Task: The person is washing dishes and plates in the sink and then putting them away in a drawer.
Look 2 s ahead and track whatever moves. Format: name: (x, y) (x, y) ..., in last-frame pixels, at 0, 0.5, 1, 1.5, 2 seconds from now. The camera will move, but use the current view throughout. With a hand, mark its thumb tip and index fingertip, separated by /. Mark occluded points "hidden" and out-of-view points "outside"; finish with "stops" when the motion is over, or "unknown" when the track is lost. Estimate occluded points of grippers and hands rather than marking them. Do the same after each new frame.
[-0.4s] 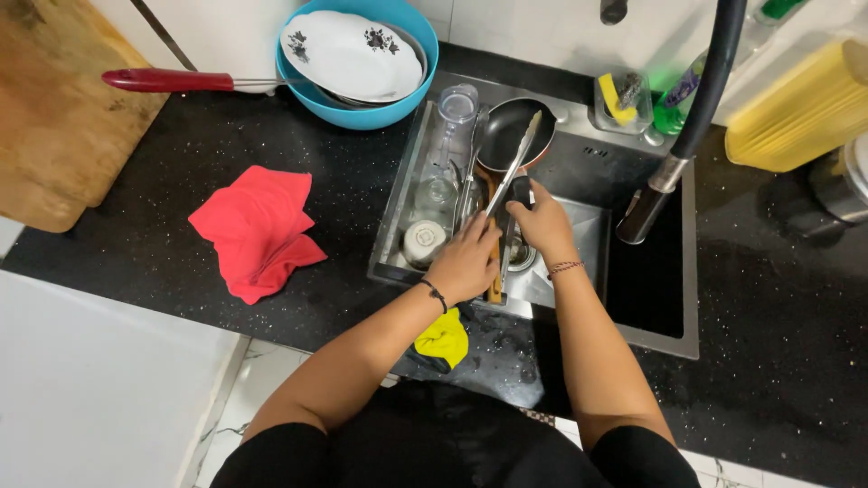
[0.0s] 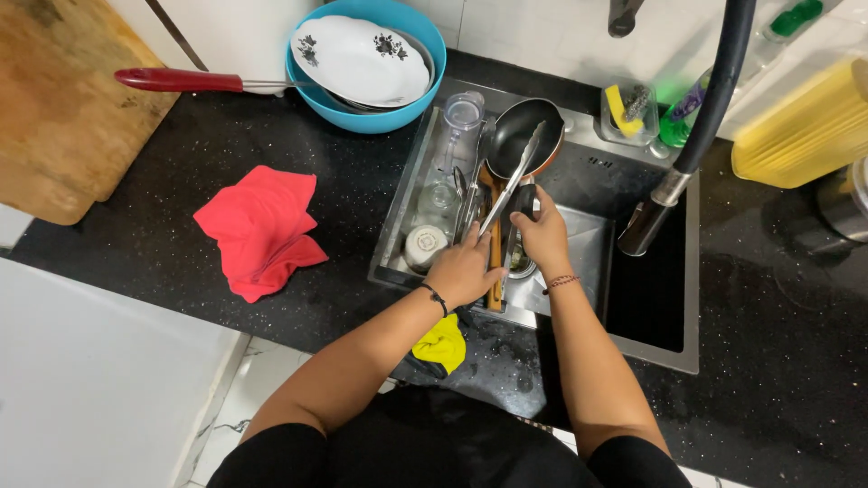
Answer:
small black frying pan: (523, 141) (580, 127) (595, 145) (586, 204) (572, 288)
metal tongs: (514, 178) (512, 181) (511, 177) (505, 209) hidden
left hand: (503, 274)/(485, 230) (505, 274)/(483, 230) (505, 268)/(486, 226) (488, 294)/(480, 250) (385, 423)/(390, 408)
right hand: (514, 217)/(530, 186) (538, 204)/(569, 177) (559, 214)/(572, 189) (572, 294)/(576, 260) (568, 383)/(567, 338)

